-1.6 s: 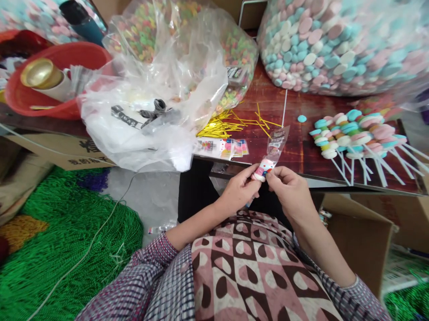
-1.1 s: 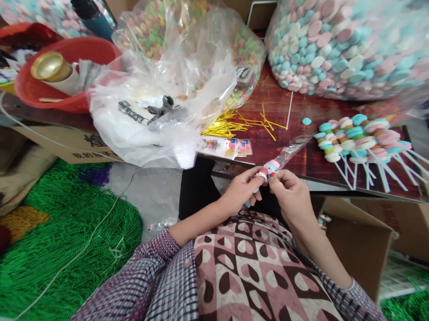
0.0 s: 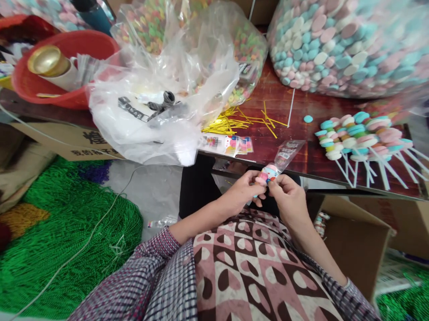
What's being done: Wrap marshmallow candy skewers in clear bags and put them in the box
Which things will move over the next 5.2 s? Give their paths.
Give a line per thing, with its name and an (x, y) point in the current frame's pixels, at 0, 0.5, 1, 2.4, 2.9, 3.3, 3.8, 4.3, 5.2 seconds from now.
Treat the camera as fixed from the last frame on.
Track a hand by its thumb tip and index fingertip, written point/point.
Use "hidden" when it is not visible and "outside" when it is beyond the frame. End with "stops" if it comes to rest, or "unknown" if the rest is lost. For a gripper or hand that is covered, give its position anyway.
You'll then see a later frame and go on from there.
clear printed candy bag: (280, 162) (286, 165) (286, 165) (276, 153) (275, 153) (271, 152) (272, 153) (271, 153) (274, 163)
left hand: (271, 187)/(265, 178) (268, 181)/(264, 177) (270, 182)/(265, 178) (264, 174)/(267, 169) (265, 175)/(266, 170) (263, 173)/(264, 169) (264, 173)/(266, 169) (265, 173)/(267, 170) (264, 174)/(267, 174)
right hand: (268, 181)/(272, 188) (267, 185)/(272, 192) (269, 184)/(272, 191) (271, 177)/(269, 174) (272, 176)/(268, 176) (273, 176)/(270, 176) (269, 179)/(267, 173) (271, 177)/(267, 175) (268, 182)/(266, 180)

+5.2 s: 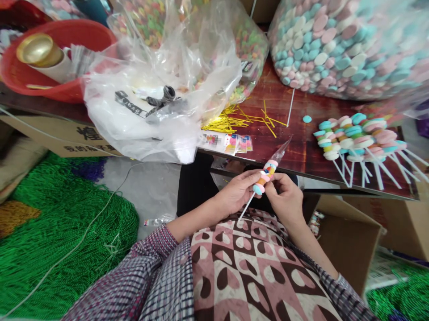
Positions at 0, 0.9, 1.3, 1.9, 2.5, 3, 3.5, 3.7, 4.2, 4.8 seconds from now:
clear printed candy bag: (273, 161) (268, 157) (269, 159) (280, 164) (277, 161) (270, 157) (271, 157) (271, 157) (272, 157) (281, 168)

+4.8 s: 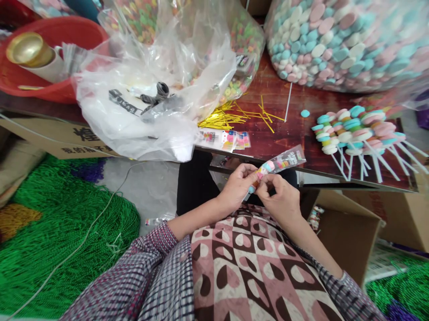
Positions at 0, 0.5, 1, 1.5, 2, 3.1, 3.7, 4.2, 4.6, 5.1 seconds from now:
marshmallow candy skewer: (259, 177) (255, 158) (251, 154) (255, 154) (254, 151) (253, 149) (259, 159) (257, 162) stops
clear printed candy bag: (279, 163) (263, 129) (239, 136) (237, 136) (246, 130) (252, 129) (263, 140) (263, 144) (264, 142) (262, 139)
left hand: (263, 171)/(257, 170) (258, 151)/(247, 155) (249, 157)/(245, 162) (256, 162)/(249, 165) (256, 130)/(256, 133) (264, 155)/(261, 153) (267, 170)/(266, 167) (265, 165)/(261, 171) (262, 167)/(263, 165) (263, 165)/(263, 159)
right hand: (264, 182)/(261, 184) (244, 186)/(243, 187) (261, 180)/(254, 176) (263, 179)/(258, 167) (262, 180)/(257, 167) (266, 174)/(258, 167) (268, 162)/(262, 163) (270, 163)/(267, 163) (264, 163)/(263, 162) (268, 161)/(264, 162)

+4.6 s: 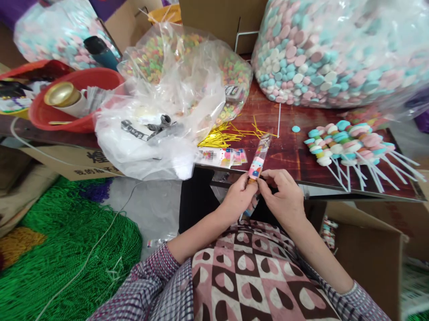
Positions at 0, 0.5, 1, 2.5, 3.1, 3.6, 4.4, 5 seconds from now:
marshmallow candy skewer: (253, 177) (254, 178) (255, 178) (251, 167) (250, 170) (244, 180) (243, 177) (248, 177)
clear printed candy bag: (259, 158) (257, 155) (266, 157) (241, 155) (241, 157) (238, 171) (237, 170) (236, 161)
left hand: (259, 182)/(261, 180) (260, 179)/(260, 174) (259, 176)/(258, 175) (248, 177)/(247, 183) (251, 182)/(251, 182) (242, 158)/(244, 162) (238, 157)/(243, 163) (241, 158)/(248, 163)
right hand: (261, 178)/(260, 177) (264, 176)/(261, 177) (265, 185)/(261, 189) (259, 183)/(253, 182) (258, 185)/(257, 178) (252, 189)/(250, 185) (251, 192)/(248, 189) (253, 189)/(249, 184)

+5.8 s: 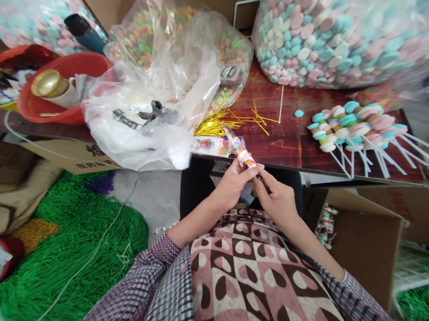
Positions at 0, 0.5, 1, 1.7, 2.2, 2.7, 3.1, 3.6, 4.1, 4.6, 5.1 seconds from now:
marshmallow candy skewer: (247, 164) (252, 168) (252, 165) (259, 167) (260, 168) (260, 166) (260, 169) (260, 169) (255, 166) (258, 165) (263, 165)
clear printed candy bag: (241, 152) (255, 155) (256, 153) (268, 156) (270, 156) (266, 155) (268, 160) (263, 158) (256, 155) (262, 155) (268, 157)
left hand: (260, 165)/(254, 161) (262, 175)/(259, 174) (260, 174)/(258, 173) (261, 173)/(265, 162) (260, 169)/(259, 159) (261, 173)/(258, 159) (261, 176)/(258, 161) (262, 174)/(266, 183) (263, 172)/(262, 177) (261, 177)/(262, 180) (257, 173)/(259, 183)
right hand: (257, 179)/(251, 168) (261, 171)/(253, 168) (261, 171)/(256, 171) (261, 174)/(261, 177) (264, 175)/(264, 177) (266, 172)/(260, 170) (270, 177)/(264, 179) (267, 177)/(267, 179) (265, 175)/(261, 172) (267, 177)/(264, 180) (266, 179)/(265, 180)

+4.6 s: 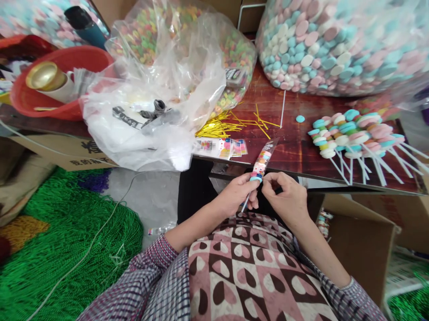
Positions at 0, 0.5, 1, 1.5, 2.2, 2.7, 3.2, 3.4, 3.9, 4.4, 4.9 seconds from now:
left hand: (262, 181)/(262, 184) (258, 177)/(260, 187) (261, 178)/(263, 174) (261, 178)/(261, 173) (262, 177)/(259, 180) (258, 181)/(259, 176) stops
right hand: (268, 182)/(264, 184) (267, 183)/(266, 184) (268, 178)/(265, 177) (270, 180)/(265, 182) (267, 181)/(263, 178) (264, 180)/(258, 178) (263, 181)/(259, 176) (264, 180)/(260, 177) (265, 181)/(260, 180) (263, 181)/(260, 176) (267, 180)/(263, 177)

